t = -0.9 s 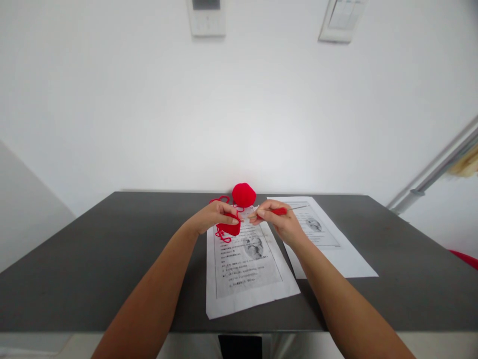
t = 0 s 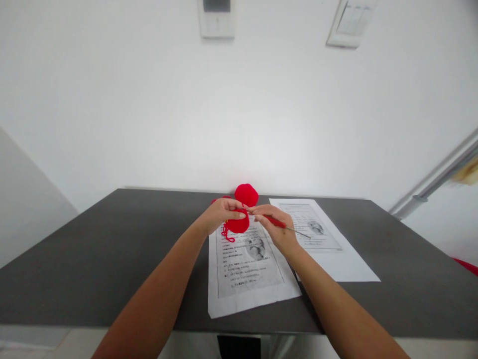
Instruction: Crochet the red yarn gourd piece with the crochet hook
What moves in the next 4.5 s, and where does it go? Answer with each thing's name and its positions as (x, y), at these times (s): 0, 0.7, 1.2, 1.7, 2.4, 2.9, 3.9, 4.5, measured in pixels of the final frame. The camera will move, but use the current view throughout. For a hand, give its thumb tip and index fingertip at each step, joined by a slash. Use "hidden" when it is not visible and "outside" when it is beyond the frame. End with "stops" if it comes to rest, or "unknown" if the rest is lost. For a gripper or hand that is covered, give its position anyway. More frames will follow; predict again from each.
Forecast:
red crocheted gourd piece: (238, 223) (242, 216) (242, 221) (245, 224) (244, 226) (243, 228) (246, 220) (249, 220)
red-handled crochet hook: (277, 222) (279, 216) (282, 214) (285, 212) (288, 213) (288, 216) (274, 225) (266, 229)
left hand: (247, 218)/(247, 212) (248, 208)/(249, 205) (246, 213)/(247, 210) (248, 215)/(252, 205) (247, 216)/(252, 206) (249, 219)/(253, 210) (251, 212)/(251, 200) (253, 210)/(253, 205)
right hand: (256, 215)/(253, 215) (260, 211)/(257, 210) (263, 209)/(262, 211) (267, 208)/(265, 211) (269, 209)/(265, 211) (267, 214)/(264, 218) (256, 218)/(255, 216) (253, 217)/(249, 215)

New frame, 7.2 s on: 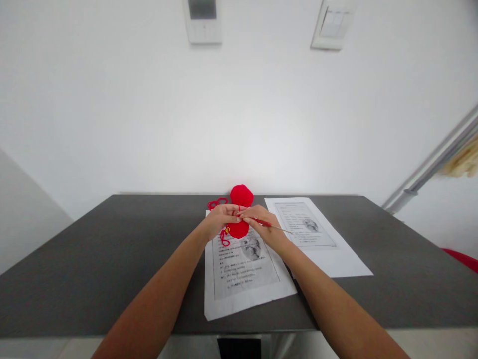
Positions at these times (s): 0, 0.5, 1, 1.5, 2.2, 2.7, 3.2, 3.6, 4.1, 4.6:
red crocheted gourd piece: (238, 228) (240, 219) (242, 226) (235, 227) (226, 223) (222, 222) (220, 226) (219, 224) (219, 224) (223, 227)
red-handled crochet hook: (264, 223) (256, 229) (264, 222) (264, 220) (262, 234) (268, 214) (268, 213) (269, 220) (270, 221) (272, 213)
left hand: (245, 222)/(249, 211) (247, 215)/(245, 202) (244, 219)/(251, 209) (244, 219)/(249, 208) (235, 215)/(243, 205) (231, 215)/(240, 208) (229, 220)/(240, 212) (229, 218)/(239, 212) (227, 217)/(237, 215) (230, 222)/(239, 218)
right hand: (246, 219)/(241, 219) (246, 218)/(242, 216) (247, 215)/(244, 217) (247, 217)/(242, 216) (245, 227)/(236, 223) (251, 210)/(246, 213) (251, 210)/(246, 215) (250, 221)/(246, 220) (249, 224)/(245, 223) (254, 212)/(249, 216)

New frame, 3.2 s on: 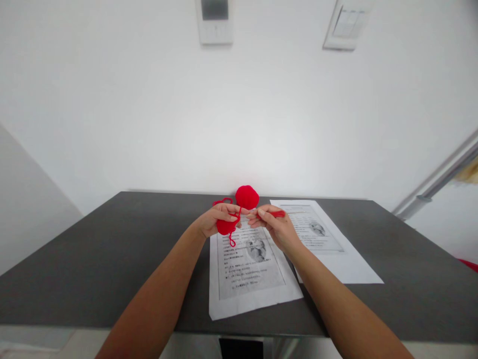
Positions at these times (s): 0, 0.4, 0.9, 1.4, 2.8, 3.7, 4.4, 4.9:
left hand: (236, 220)/(247, 212) (235, 217)/(245, 212) (234, 217)/(243, 215) (237, 221)/(245, 219) (238, 220)/(242, 217) (237, 221)/(239, 222) stops
right hand: (258, 210)/(253, 215) (257, 222)/(253, 221) (256, 225)/(252, 223) (261, 212)/(256, 217) (261, 216)/(256, 217) (258, 223)/(254, 224) stops

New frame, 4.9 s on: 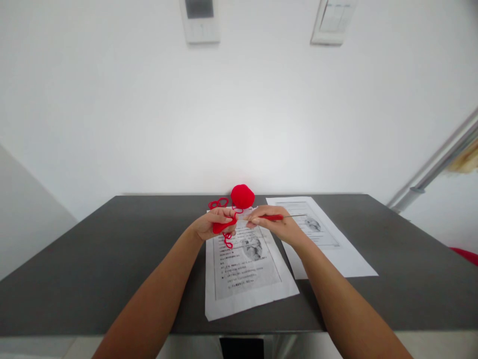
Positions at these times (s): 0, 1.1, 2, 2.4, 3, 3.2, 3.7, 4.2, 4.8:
red crocheted gourd piece: (223, 226) (226, 230) (233, 222) (239, 217) (241, 216) (241, 218) (241, 223) stops
red-handled crochet hook: (273, 217) (272, 209) (266, 227) (269, 225) (270, 223) (274, 211) (273, 213) (269, 220) (272, 216)
left hand: (232, 221)/(236, 221) (238, 225)/(236, 221) (240, 216)/(242, 208) (246, 211)/(246, 202) (244, 211)/(246, 197) (245, 214)/(247, 200) (248, 214)/(244, 210) (247, 212)/(245, 212) (245, 216)/(247, 200)
right hand: (252, 221)/(249, 222) (255, 209)/(254, 214) (250, 220)/(242, 218) (253, 218)/(247, 216) (251, 216)/(246, 214) (255, 208)/(253, 207) (253, 210)/(251, 211) (250, 215)/(246, 217) (252, 213)/(250, 212)

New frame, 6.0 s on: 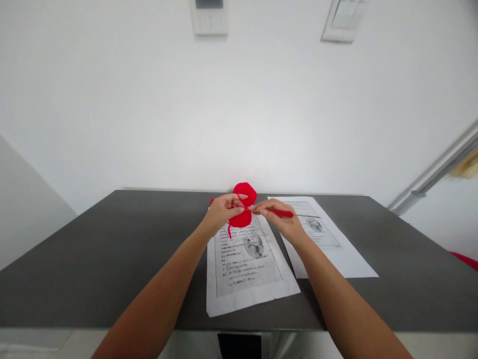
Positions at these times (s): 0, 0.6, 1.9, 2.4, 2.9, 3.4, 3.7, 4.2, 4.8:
red-handled crochet hook: (282, 212) (277, 217) (269, 224) (261, 226) (262, 223) (270, 213) (271, 210) (267, 222) (269, 217)
left hand: (246, 210)/(248, 199) (244, 208)/(246, 200) (246, 205)/(244, 195) (244, 208)/(242, 195) (234, 207)/(240, 197) (236, 209)/(240, 202) (238, 211)/(239, 203) (242, 218)/(245, 212) (244, 211)/(245, 199)
right hand: (262, 211)/(257, 212) (258, 212)/(251, 214) (254, 217)/(247, 215) (250, 217)/(243, 213) (249, 217)/(242, 214) (253, 209)/(250, 210) (254, 207)/(252, 208) (250, 219)/(243, 216) (252, 212)/(247, 212)

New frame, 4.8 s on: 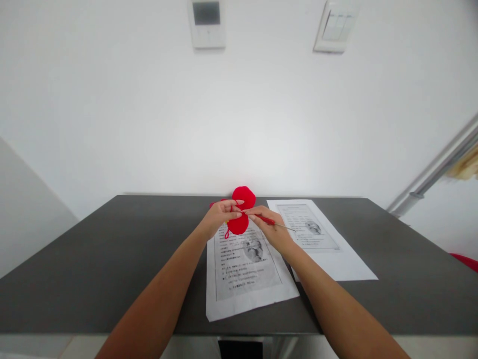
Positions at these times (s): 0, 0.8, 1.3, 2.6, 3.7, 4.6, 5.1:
red crocheted gourd piece: (238, 223) (243, 223) (233, 229) (220, 220) (220, 224) stops
red-handled crochet hook: (267, 220) (258, 232) (264, 222) (266, 225) (272, 218) stops
left hand: (243, 215)/(244, 203) (247, 213)/(247, 205) (239, 222)/(250, 208) (228, 213)/(241, 203) (229, 220)/(240, 211) stops

